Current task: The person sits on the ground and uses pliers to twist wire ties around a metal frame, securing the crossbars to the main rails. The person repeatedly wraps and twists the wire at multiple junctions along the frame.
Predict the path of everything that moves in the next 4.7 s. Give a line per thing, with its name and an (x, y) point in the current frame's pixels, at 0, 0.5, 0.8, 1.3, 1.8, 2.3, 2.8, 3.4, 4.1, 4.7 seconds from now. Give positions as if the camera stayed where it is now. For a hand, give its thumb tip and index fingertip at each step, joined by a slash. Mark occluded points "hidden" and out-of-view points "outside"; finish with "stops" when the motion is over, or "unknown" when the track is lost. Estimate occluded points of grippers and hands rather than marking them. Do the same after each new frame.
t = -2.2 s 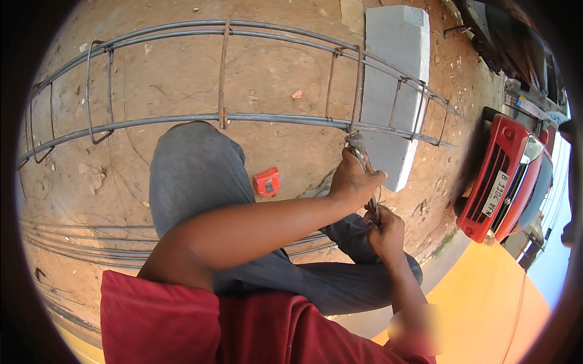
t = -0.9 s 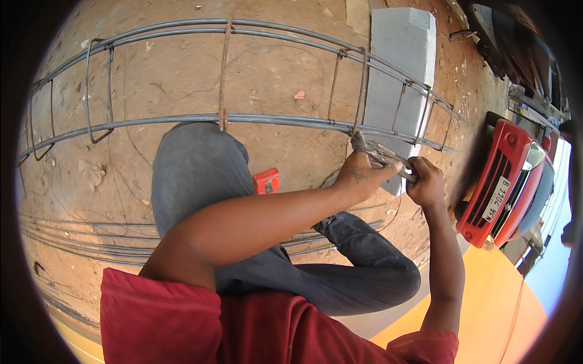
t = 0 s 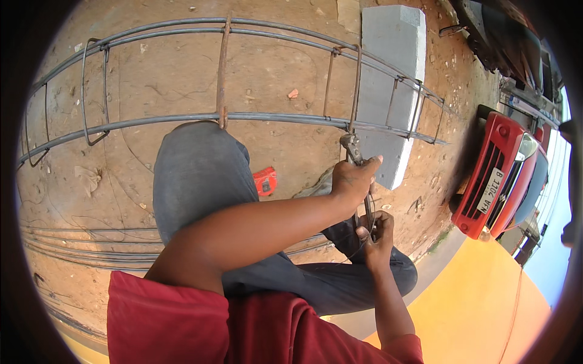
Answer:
long-handled steel pliers: (363, 182) (366, 175) (368, 175) (380, 162) (375, 157) (355, 193) (353, 183) (348, 200) (344, 193) (351, 193)
length of thin tie wire: (361, 244) (333, 241) (335, 240) (414, 211) (420, 215) hidden hidden hidden hidden hidden
left hand: (381, 158)/(373, 175) (378, 172)/(374, 160) (370, 166)/(378, 154) (385, 166)/(385, 147) (385, 162)/(382, 148) (380, 169)/(372, 174) (371, 170)/(363, 183) (369, 171)/(363, 180) (371, 163)/(357, 180) (373, 172)/(351, 185)
right hand: (356, 226)/(371, 215) (359, 224)/(370, 200) (366, 224)/(388, 198) (400, 189)/(403, 176) (398, 177)/(396, 168) (359, 227)/(347, 232) (336, 221)/(342, 227) (338, 248)/(337, 234) (344, 243)/(335, 248) (324, 230)/(327, 237)

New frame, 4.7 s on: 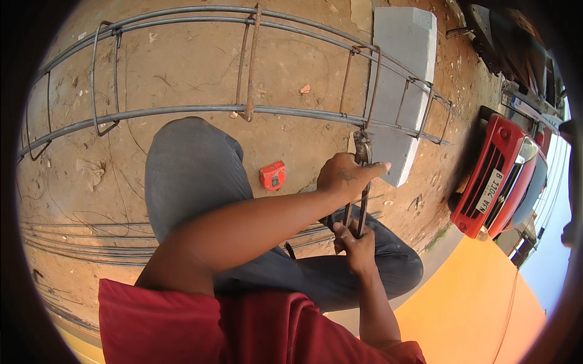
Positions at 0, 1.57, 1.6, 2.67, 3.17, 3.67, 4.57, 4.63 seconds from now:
long-handled steel pliers: (363, 189) (362, 195) (362, 198) (433, 191) (427, 125) (421, 127) (440, 116) (440, 116)
length of thin tie wire: hidden hidden hidden (337, 159) (350, 147) (322, 98) (407, 82) (407, 81)
left hand: (385, 170)/(363, 181) (382, 178)/(358, 179) (381, 183)/(357, 181) (402, 89)/(388, 106) (426, 86)/(415, 107) outside/(365, 15) (399, 65)/(388, 85) (398, 65)/(384, 83)
right hand: (335, 226)/(338, 232) (335, 245)/(327, 215) (337, 246)/(327, 216) (407, 242)/(406, 239) (421, 155)/(423, 152) (424, 162)/(423, 160) (442, 100)/(414, 92) (438, 95)/(410, 93)

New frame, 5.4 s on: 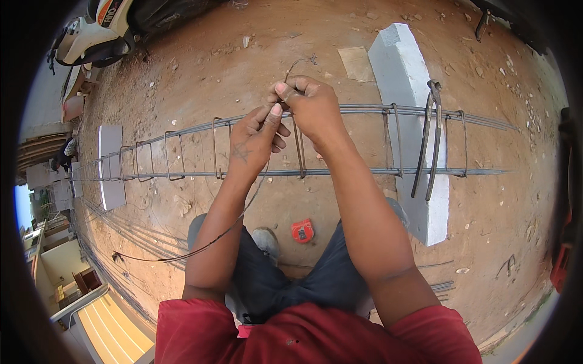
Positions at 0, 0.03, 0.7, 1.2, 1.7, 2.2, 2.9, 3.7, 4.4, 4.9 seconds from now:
length of thin tie wire: (262, 180) (272, 183) (344, 191) (318, 175) (343, 183) (325, 179) (313, 180) (310, 185) (311, 188) (308, 191)
left hand: (278, 108)/(283, 116) (280, 111)/(281, 118) (292, 96)/(285, 103) (296, 91)/(291, 102) (301, 91)/(298, 105) (303, 85)/(293, 105) (281, 97)/(282, 94) (296, 129)/(287, 109) (291, 119)/(279, 113) (289, 108)/(290, 115)
right hand: (276, 87)/(273, 94) (281, 90)/(278, 97) (341, 146)/(343, 142) (328, 133)/(331, 137) (341, 125)/(341, 131) (313, 121)/(316, 115) (312, 120)/(312, 115) stops

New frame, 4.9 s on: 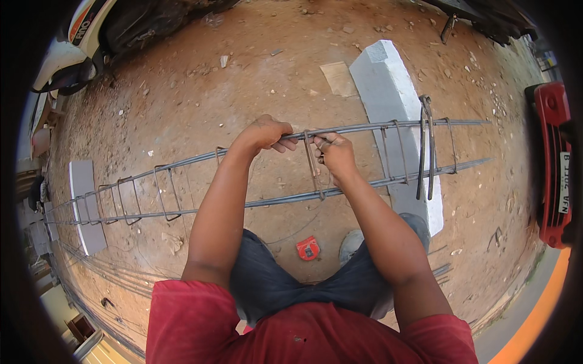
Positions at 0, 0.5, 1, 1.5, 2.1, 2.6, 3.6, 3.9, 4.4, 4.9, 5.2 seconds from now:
length of thin tie wire: (319, 211) (323, 203) (321, 205) (321, 207) (325, 198) (327, 191) (340, 200) (344, 201) (357, 204) stops
left hand: (292, 131)/(292, 138) (302, 130)/(297, 134) (300, 130)/(300, 128) (301, 132)/(299, 131) (302, 142)/(293, 126) (301, 142)/(292, 127) (301, 139)/(294, 125) (302, 140)/(295, 126) (302, 141)/(298, 125) (301, 141)/(300, 124) (302, 140)/(301, 122)
right hand: (315, 141)/(310, 136) (319, 136)/(313, 128) (320, 136)/(316, 133) (319, 136)/(316, 142) (312, 129)/(312, 140) (313, 125)/(309, 130) (316, 149)/(315, 146) (319, 151)/(318, 144) (320, 154)/(322, 154) (318, 154)/(323, 157) (317, 154)/(319, 154)

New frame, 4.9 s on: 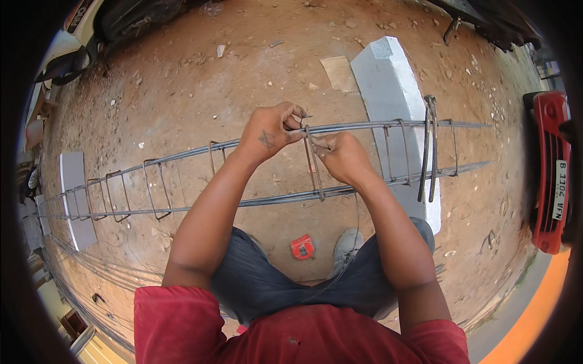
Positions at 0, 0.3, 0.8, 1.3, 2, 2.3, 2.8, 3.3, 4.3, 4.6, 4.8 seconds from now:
long-handled steel pliers: (430, 146) (430, 146) (430, 146) (430, 146) (430, 146) (430, 146) (430, 146) (430, 146) (433, 148) (440, 146) (447, 128)
length of thin tie wire: (357, 205) (357, 208) (370, 198) (226, 97) (235, 81) (232, 88) (284, 74) (282, 106) (300, 122) (287, 115) (286, 93)
left hand: (301, 136)/(300, 118) (302, 135)/(301, 116) (303, 139)/(299, 101) (311, 124)/(296, 111) (303, 103)/(296, 104) (297, 104)/(292, 106) (313, 106)/(311, 107) (278, 90)/(268, 100) (283, 121)/(276, 128) (270, 126)/(261, 132) (276, 110)/(269, 112)
right hand: (318, 150)/(323, 154) (317, 151)/(318, 150) (324, 134)/(329, 136) (313, 82)/(318, 98) (314, 118)/(318, 117) (315, 126)/(317, 123) (314, 133)/(306, 124) (307, 123)/(308, 115) (424, 171)/(444, 165) (439, 164)/(443, 161) (459, 159)/(451, 153)

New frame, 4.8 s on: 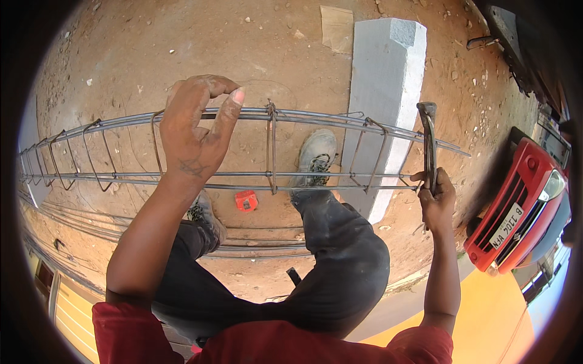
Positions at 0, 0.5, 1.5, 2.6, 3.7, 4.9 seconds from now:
long-handled steel pliers: (430, 159) (380, 132) (311, 51) (354, 83) (356, 62) (336, 75)
left hand: (239, 97)/(230, 97) (362, 128)/(369, 130) (301, 70)/(320, 69) (323, 107)/(331, 126) (311, 63)/(331, 65) (320, 69)/(320, 90)
right hand: (426, 190)/(421, 181) (427, 124)/(418, 125) (335, 37)/(324, 38) (388, 67)/(383, 69) (442, 55)/(385, 31) (383, 52)/(393, 59)

